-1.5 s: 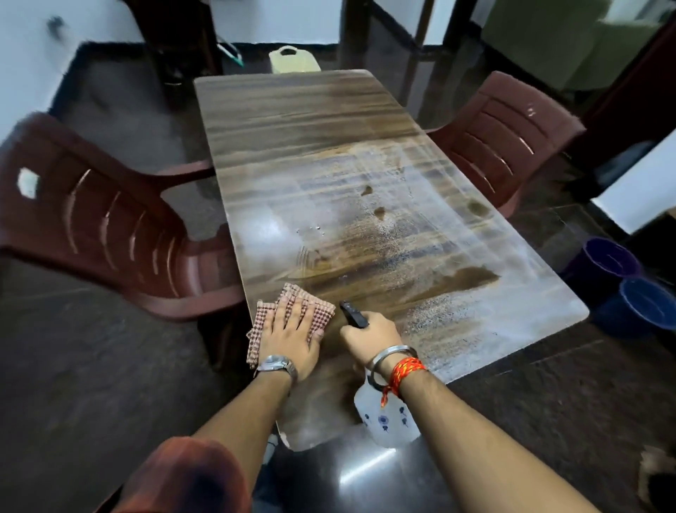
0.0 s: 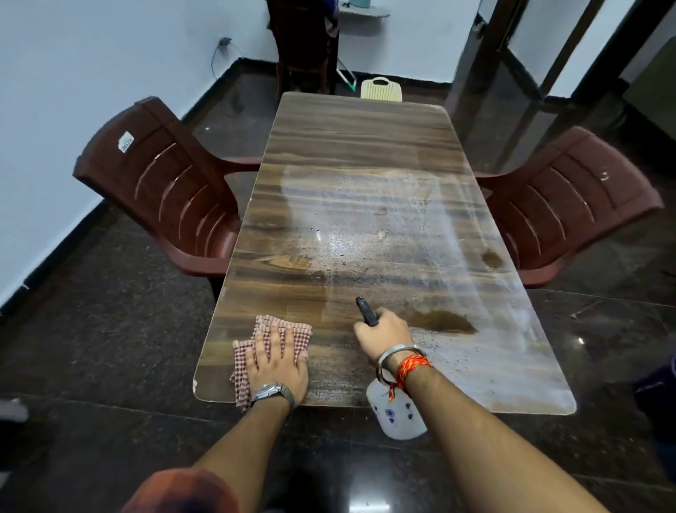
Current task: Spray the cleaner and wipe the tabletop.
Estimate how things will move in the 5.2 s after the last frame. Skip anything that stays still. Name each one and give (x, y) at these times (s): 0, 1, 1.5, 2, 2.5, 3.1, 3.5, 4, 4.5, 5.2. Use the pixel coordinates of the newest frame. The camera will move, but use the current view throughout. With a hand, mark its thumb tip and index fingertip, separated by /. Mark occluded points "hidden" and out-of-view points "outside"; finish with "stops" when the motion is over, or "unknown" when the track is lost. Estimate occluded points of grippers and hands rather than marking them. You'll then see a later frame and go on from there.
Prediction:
red checkered cloth: (270, 349) (289, 214) (288, 179) (382, 171) (400, 183) (331, 202) (439, 229) (302, 251) (321, 288) (272, 375)
white spray bottle with black nozzle: (391, 393) (378, 254) (385, 213) (452, 197) (460, 212) (451, 231) (486, 248) (458, 274) (487, 339) (473, 413)
left hand: (301, 348)/(286, 324) (310, 211)/(298, 202) (308, 175)/(295, 170) (401, 172)/(393, 163) (419, 185)/(411, 175) (351, 200)/(339, 192) (468, 240)/(460, 225) (324, 245)/(306, 237) (347, 283)/(329, 269) (303, 363)/(280, 346)
right hand: (360, 325)/(364, 330) (352, 221)/(361, 220) (370, 178)/(374, 179) (447, 164)/(451, 166) (453, 176)/(456, 180) (437, 195)/(439, 197) (471, 207)/(477, 210) (433, 235)/(438, 237) (446, 292)/(454, 296) (427, 355)/(434, 356)

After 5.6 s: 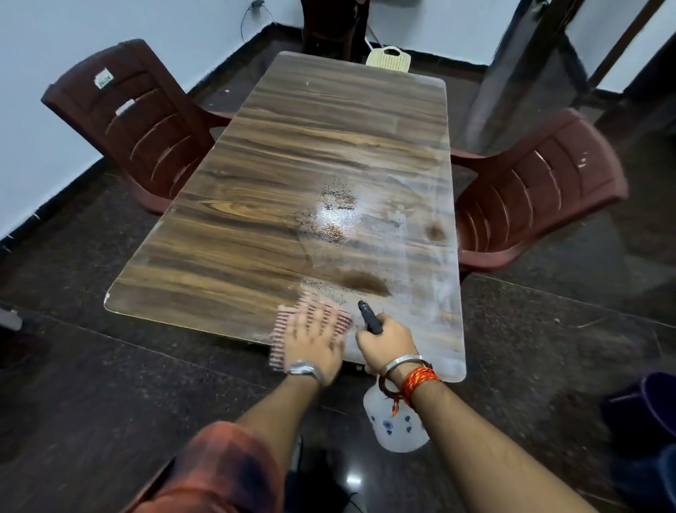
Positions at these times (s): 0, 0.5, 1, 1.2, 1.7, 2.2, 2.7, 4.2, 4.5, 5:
red checkered cloth: (308, 326) (305, 322) (290, 274) (305, 257) (347, 259) (365, 342) (417, 352) (373, 207) (385, 196) (387, 338)
white spray bottle with black nozzle: (391, 402) (429, 409) (437, 325) (449, 302) (470, 264) (497, 281) (542, 299) (467, 213) (472, 204) (504, 228)
left hand: (339, 335)/(329, 305) (332, 323)/(319, 298) (317, 264)/(298, 253) (332, 248)/(313, 239) (368, 250)/(345, 244) (377, 318)/(349, 321) (438, 336)/(400, 340) (395, 203)/(380, 192) (405, 189)/(388, 184) (388, 308)/(362, 324)
right hand: (365, 333)/(366, 336) (395, 341)/(398, 343) (399, 278)/(403, 278) (415, 260)/(420, 260) (424, 241)/(426, 244) (447, 273)/(454, 272) (496, 305)/(502, 301) (428, 194)/(433, 196) (430, 185)/(442, 186) (459, 221)/(470, 217)

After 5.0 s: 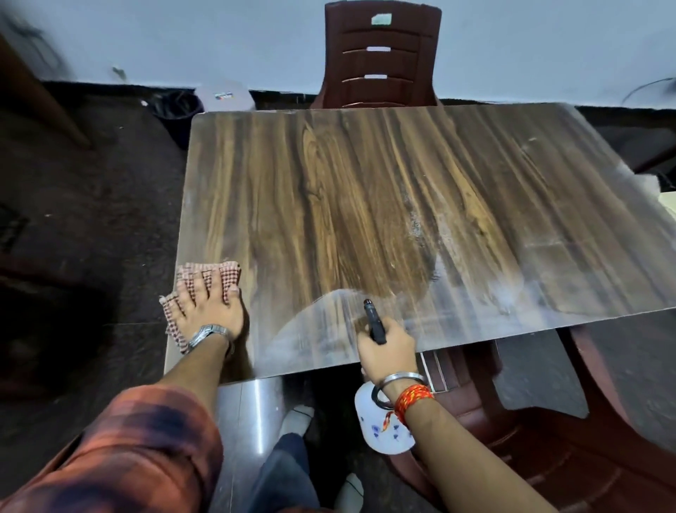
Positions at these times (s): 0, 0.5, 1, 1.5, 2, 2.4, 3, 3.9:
red checkered cloth: (201, 296) (281, 335) (345, 314) (411, 233) (418, 185) (441, 252) (328, 328) (462, 313)
white spray bottle with black nozzle: (382, 404) (445, 465) (472, 455) (475, 352) (474, 327) (491, 352) (534, 426) (666, 448)
left hand: (233, 288)/(215, 272) (314, 329)/(295, 308) (376, 314)/(363, 290) (436, 240)/(430, 224) (438, 199)/(439, 184) (461, 271)/(465, 253) (358, 333)/(345, 307) (497, 313)/(472, 292)
right hand: (363, 331)/(370, 342) (419, 378)/(420, 386) (444, 373)/(447, 380) (469, 289)/(470, 299) (475, 273)/(474, 279) (493, 292)/(494, 298) (512, 346)/(517, 352) (637, 372)/(638, 376)

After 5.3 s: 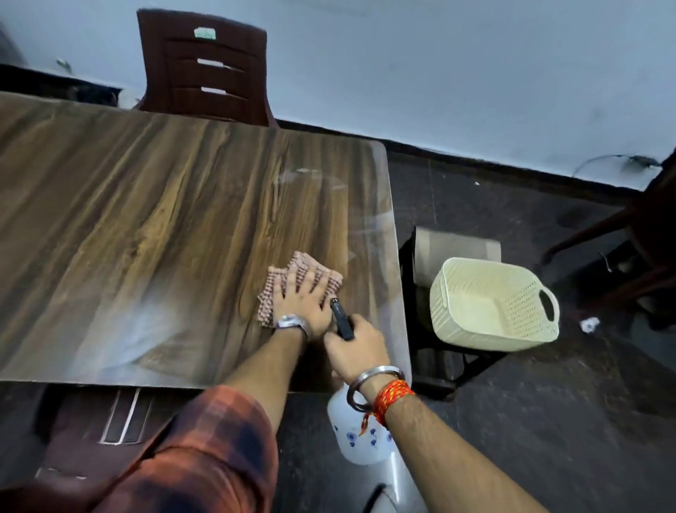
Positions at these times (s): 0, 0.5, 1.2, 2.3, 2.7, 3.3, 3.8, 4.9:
red checkered cloth: (299, 286) (318, 272) (293, 167) (365, 235) (367, 338) (289, 360) (209, 347) (73, 288)
white spray bottle with black nozzle: (359, 413) (418, 300) (400, 217) (432, 254) (454, 339) (411, 404) (346, 417) (254, 309)
left hand: (330, 295)/(324, 273) (349, 269)/(337, 251) (317, 165)/(305, 154) (399, 253)/(393, 246) (411, 362)/(408, 334) (324, 364)/(316, 332) (243, 341)/(229, 317) (107, 274)/(93, 259)
right hand: (327, 331)/(330, 333) (381, 242)/(384, 248) (372, 180)/(377, 185) (402, 206)/(406, 209) (408, 284)/(413, 286) (358, 341)/(362, 339) (289, 353)/(296, 351) (207, 262)/(216, 259)

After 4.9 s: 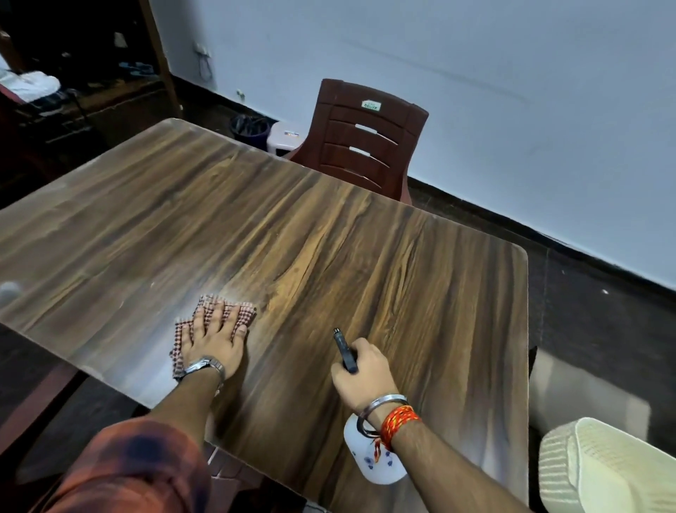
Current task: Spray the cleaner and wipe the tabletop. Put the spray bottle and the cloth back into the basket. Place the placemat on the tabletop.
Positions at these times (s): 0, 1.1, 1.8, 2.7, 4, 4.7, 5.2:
red checkered cloth: (212, 330) (511, 385) (631, 503) (589, 488) (570, 481) stops
white spray bottle with black nozzle: (372, 436) (526, 492) outside outside (668, 508) (668, 508) hidden
grey-brown woven placemat: (586, 398) (586, 398) (586, 398) (586, 398) (586, 398) (592, 410) (638, 393)
left hand: (241, 326)/(233, 304) (531, 396)/(534, 398) outside (649, 474)/(624, 450) outside/(670, 422) outside/(638, 409) (672, 359)/(625, 331)
right hand: (337, 362)/(346, 360) (582, 433)/(570, 428) outside outside outside (657, 420)/(630, 408) (667, 339)/(657, 337)

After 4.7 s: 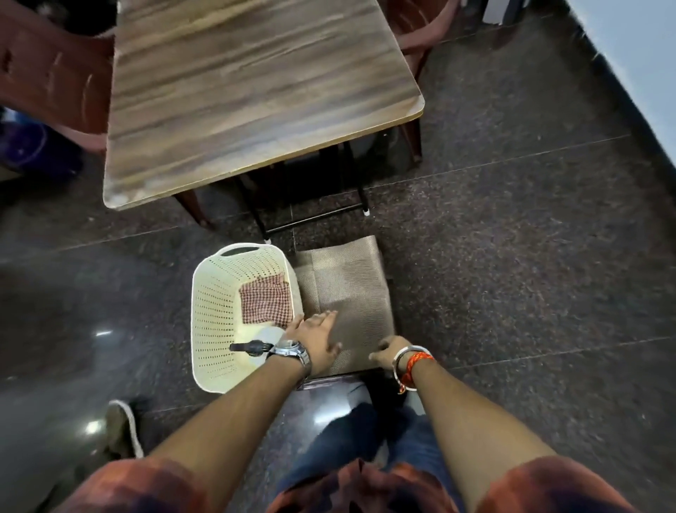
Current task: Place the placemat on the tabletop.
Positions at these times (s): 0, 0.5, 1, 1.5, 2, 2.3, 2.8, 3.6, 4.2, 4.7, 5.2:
grey-brown woven placemat: (343, 304) (347, 294) (383, 149) (421, 56) (375, 36) (360, 3) outside outside outside outside outside
left hand: (340, 339)/(334, 304) (374, 274)/(365, 212) (299, 99)/(278, 140) (341, 18)/(331, 62) outside outside outside outside outside outside outside
right hand: (370, 358)/(382, 347) (377, 242)/(367, 227) (444, 78)/(440, 51) outside outside outside outside outside outside outside outside

